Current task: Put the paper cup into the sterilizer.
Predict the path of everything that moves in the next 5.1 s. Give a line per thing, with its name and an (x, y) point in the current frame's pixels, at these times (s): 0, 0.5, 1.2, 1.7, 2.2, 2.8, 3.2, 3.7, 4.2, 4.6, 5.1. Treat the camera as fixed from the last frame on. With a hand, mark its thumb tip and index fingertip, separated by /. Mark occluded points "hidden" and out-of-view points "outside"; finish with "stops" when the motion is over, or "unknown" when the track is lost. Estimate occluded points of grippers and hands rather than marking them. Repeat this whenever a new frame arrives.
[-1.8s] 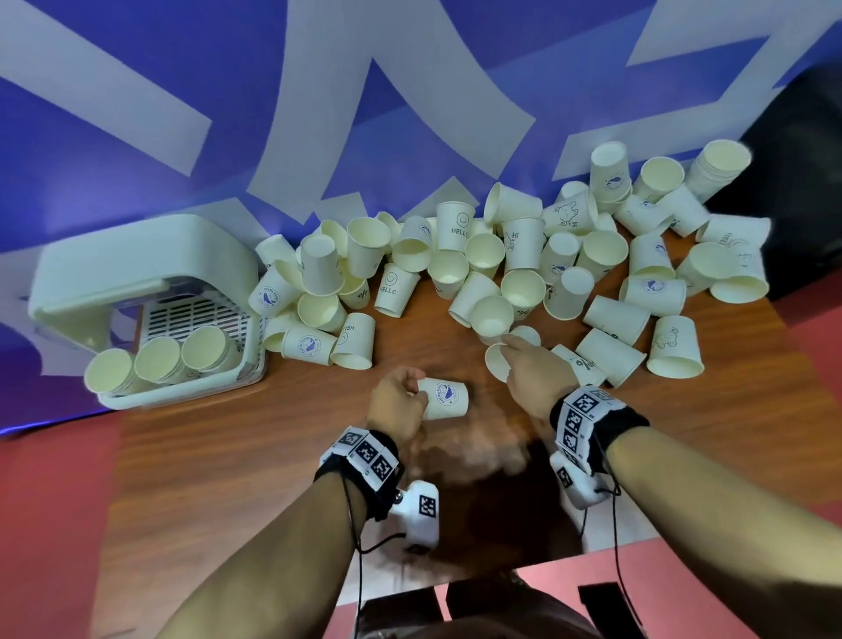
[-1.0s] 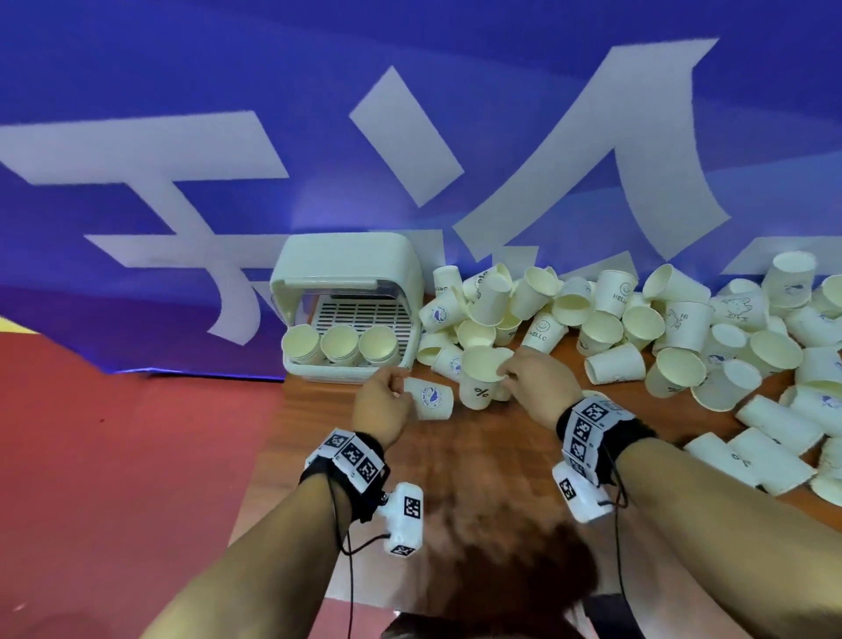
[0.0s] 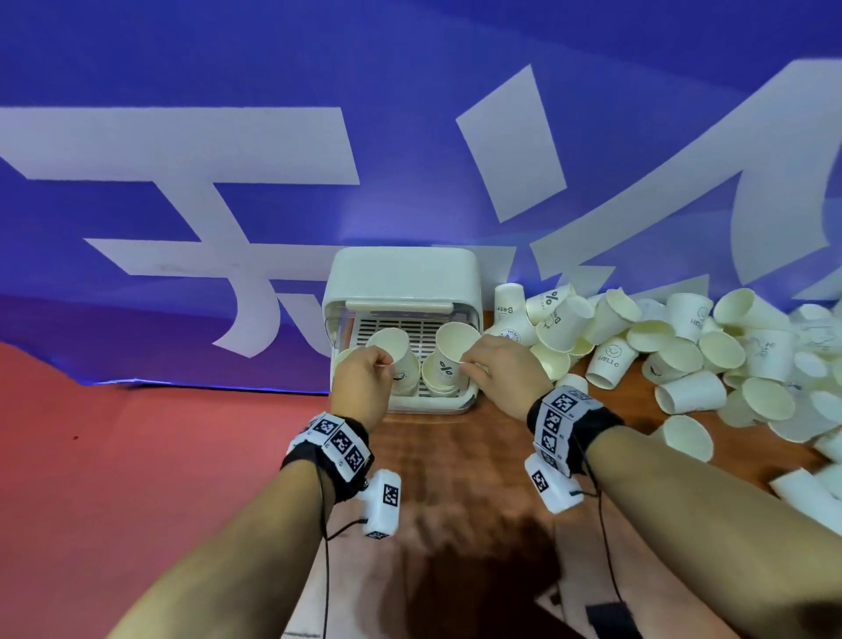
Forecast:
paper cup with percent sign: (454, 352) (444, 365) stops
paper cup with blue logo: (684, 439) (684, 439) (684, 439) (684, 439) (649, 440) (645, 437) (801, 425) outside outside (841, 436) (645, 361)
paper cup with percent sign: (805, 498) (805, 498) (805, 498) (805, 498) (805, 498) (805, 498) (805, 498) (815, 517) (817, 511) (782, 447) (569, 368)
left hand: (387, 368)/(391, 370) (400, 383)/(402, 387) (410, 383)/(407, 375) (542, 395)/(541, 392) (635, 426)/(637, 422) (642, 434)/(644, 430) (783, 468)/(787, 461) outside outside (821, 462)/(800, 457) (607, 390)/(595, 400)
right hand: (463, 366)/(466, 370) (450, 378)/(450, 383) (459, 381)/(452, 373) (612, 411)/(599, 394) (721, 462)/(706, 438) (711, 452)/(702, 454) outside outside outside outside (686, 382)/(679, 387)

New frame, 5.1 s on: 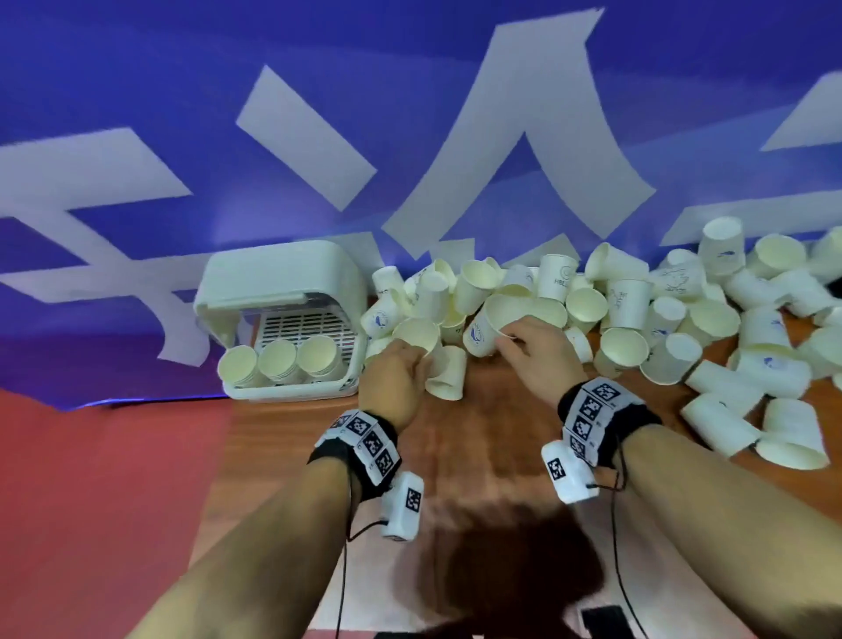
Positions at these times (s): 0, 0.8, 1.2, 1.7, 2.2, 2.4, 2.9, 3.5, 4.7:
paper cup with blue logo: (492, 325) (300, 338) (305, 345) (318, 359) (313, 358) (313, 358) (313, 358) (313, 358) hidden
paper cup with percent sign: (417, 341) (249, 349) (273, 352) (283, 364) (274, 358) stops
paper cup with blue logo: (384, 314) (384, 314) (384, 314) (384, 314) (384, 314) (384, 314) (388, 310) (394, 306) (316, 329)
paper cup with black drawing: (430, 295) (430, 295) (430, 295) (430, 295) (430, 295) (430, 295) (429, 293) (427, 290) (340, 282)
left hand: (427, 358)/(424, 368) (233, 367)/(243, 361) (255, 369)/(264, 369) (265, 375)/(276, 374) (276, 363)/(284, 356) (324, 349)/(331, 342) (386, 325)/(392, 306) (396, 322)/(402, 300) (302, 322)/(305, 317)
right hand: (500, 340)/(500, 347) (299, 351)/(301, 362) (303, 356)/(308, 361) (315, 372)/(318, 376) (328, 359)/(322, 347) (370, 353)/(362, 335) (432, 323)/(403, 290) (426, 301)/(416, 289) (324, 273)/(347, 244)

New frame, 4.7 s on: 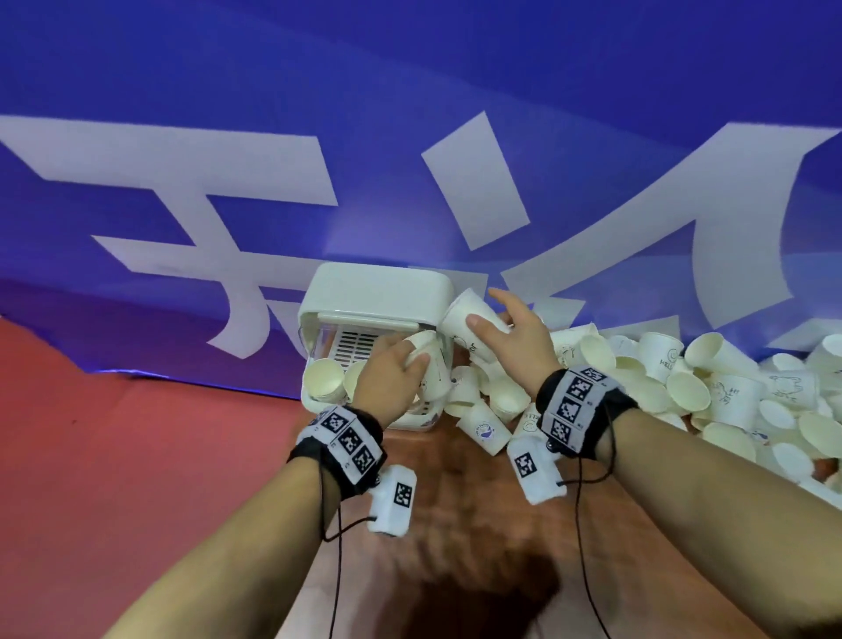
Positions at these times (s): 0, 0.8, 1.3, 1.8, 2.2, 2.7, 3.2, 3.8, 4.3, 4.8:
paper cup with blue logo: (429, 364) (304, 359) (317, 374) (321, 377) (321, 379) (321, 379) (321, 379) (321, 379) hidden hidden
paper cup with black drawing: (474, 324) (400, 366) (403, 382) stops
paper cup with blue logo: (484, 428) (484, 428) (484, 428) (484, 428) (484, 428) (484, 428) (486, 431) (484, 426) (371, 374) (309, 369)
paper cup with HELLO smiley: (530, 423) (530, 423) (530, 423) (530, 423) (530, 423) (530, 423) (534, 431) (532, 407) (425, 367) (364, 353)
left hand: (422, 355)/(420, 350) (302, 374)/(301, 386) (321, 389)/(322, 396) (329, 392)/(327, 398) (366, 395)/(370, 394) (476, 431)/(478, 423) (486, 451)/(483, 434) (481, 410)/(474, 392) (354, 357)/(357, 340) (290, 368)/(294, 355)
right hand: (472, 315)/(489, 288) (408, 378)/(415, 382) (407, 401)/(415, 401) (403, 405)/(411, 394) (448, 401)/(448, 384) (566, 441)/(560, 419) (554, 472)/(530, 451) (525, 433)/(537, 394) (409, 381)/(425, 332) (347, 364)/(365, 320)

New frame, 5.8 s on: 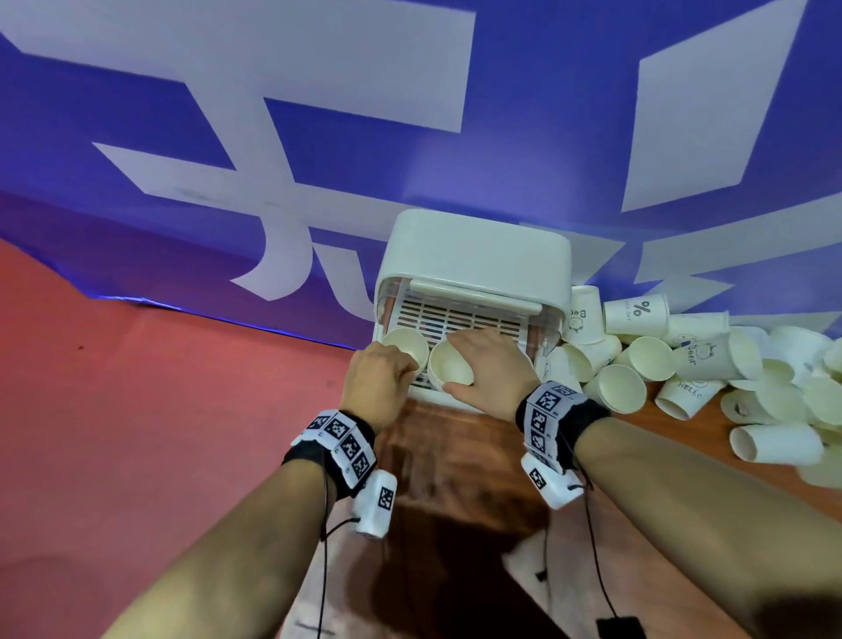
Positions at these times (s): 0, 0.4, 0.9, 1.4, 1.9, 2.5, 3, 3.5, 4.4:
white paper cup: (616, 389) (616, 389) (616, 389) (616, 389) (621, 391) (619, 402) (630, 422) (583, 430) (393, 335)
paper cup with black drawing: (718, 357) (718, 357) (718, 357) (718, 357) (718, 357) (713, 362) (720, 384) (649, 386) (541, 356)
left hand: (410, 376)/(416, 375) (411, 375)/(418, 374) (462, 381)/(474, 373) (598, 418)/(610, 413) (641, 420)/(639, 402) (636, 419)/(634, 416) (638, 413)/(639, 423) (595, 415)/(570, 429) (414, 361)/(383, 312)
right hand: (444, 382)/(447, 336) (440, 384)/(445, 332) (560, 377)/(546, 338) (718, 427)/(707, 382) (764, 401)/(754, 362) (751, 405)/(739, 379) (764, 415)/(761, 415) (691, 407)/(699, 419) (542, 381)/(554, 348)

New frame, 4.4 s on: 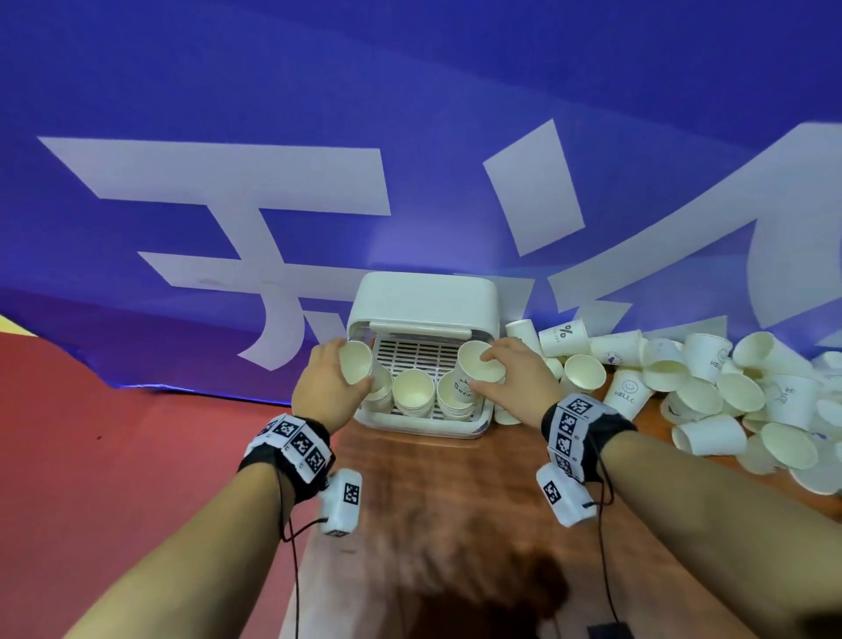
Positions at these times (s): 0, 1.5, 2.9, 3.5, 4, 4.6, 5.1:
white paper cup: (358, 364) (377, 384) stops
paper cup with black drawing: (475, 369) (456, 394) (460, 392) (460, 392) (460, 392) hidden hidden
white printed paper cup: (523, 389) (523, 389) (523, 389) (525, 390) (543, 416) (436, 385) (411, 370)
white paper cup: (583, 373) (583, 373) (583, 373) (583, 373) (586, 396) (491, 374) (466, 372)
left hand: (372, 379)/(347, 345) (390, 398)/(373, 365) (544, 430)/(541, 410) (553, 424)/(526, 391) (525, 410)/(525, 399) (416, 381)/(420, 371) (399, 387)/(405, 385)
right hand: (470, 383)/(481, 360) (449, 413)/(457, 365) (618, 406)/(614, 373) (606, 417)/(595, 383) (609, 404)/(601, 395) (518, 374)/(519, 380) (481, 390)/(481, 393)

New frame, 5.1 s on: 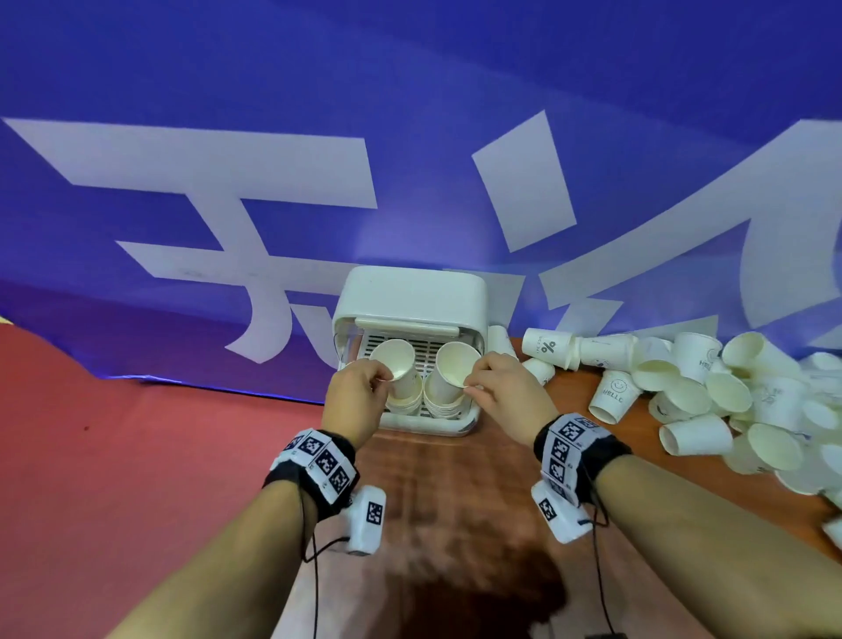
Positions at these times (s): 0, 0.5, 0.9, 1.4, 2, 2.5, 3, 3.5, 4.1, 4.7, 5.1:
white printed paper cup: (396, 368) (402, 381) (402, 385) (402, 385) (400, 385) (400, 385) (400, 385) (400, 385) (400, 385) hidden hidden
white paper cup: (453, 370) (447, 379) (444, 388) (444, 387) (446, 387) (446, 387) (446, 387) (446, 387) (446, 387) hidden hidden
paper cup with blue logo: (537, 372) (537, 372) (537, 372) (537, 372) (537, 372) (537, 372) (537, 372) (530, 377) (548, 398) (418, 393) (337, 364)
paper cup with percent sign: (549, 347) (549, 347) (549, 347) (549, 347) (549, 347) (549, 347) (549, 347) (542, 346) (571, 346) (460, 359) (405, 363)
left hand: (383, 385)/(390, 383) (394, 402)/(399, 404) (397, 403)/(400, 404) (396, 405)/(402, 400) (441, 404)/(449, 397) (525, 417)/(532, 412) (537, 409)/(541, 390) (536, 405)/(533, 387) (529, 394)/(536, 389) (396, 395)/(399, 384) (331, 381)/(333, 379)
right hand: (467, 389)/(467, 392) (455, 395)/(456, 400) (449, 402)/(450, 407) (449, 401)/(446, 404) (504, 402)/(493, 391) (598, 402)/(587, 388) (583, 357)/(585, 339) (564, 349)/(563, 349) (600, 343)/(596, 347) (489, 345)/(491, 364) (415, 369)/(421, 379)

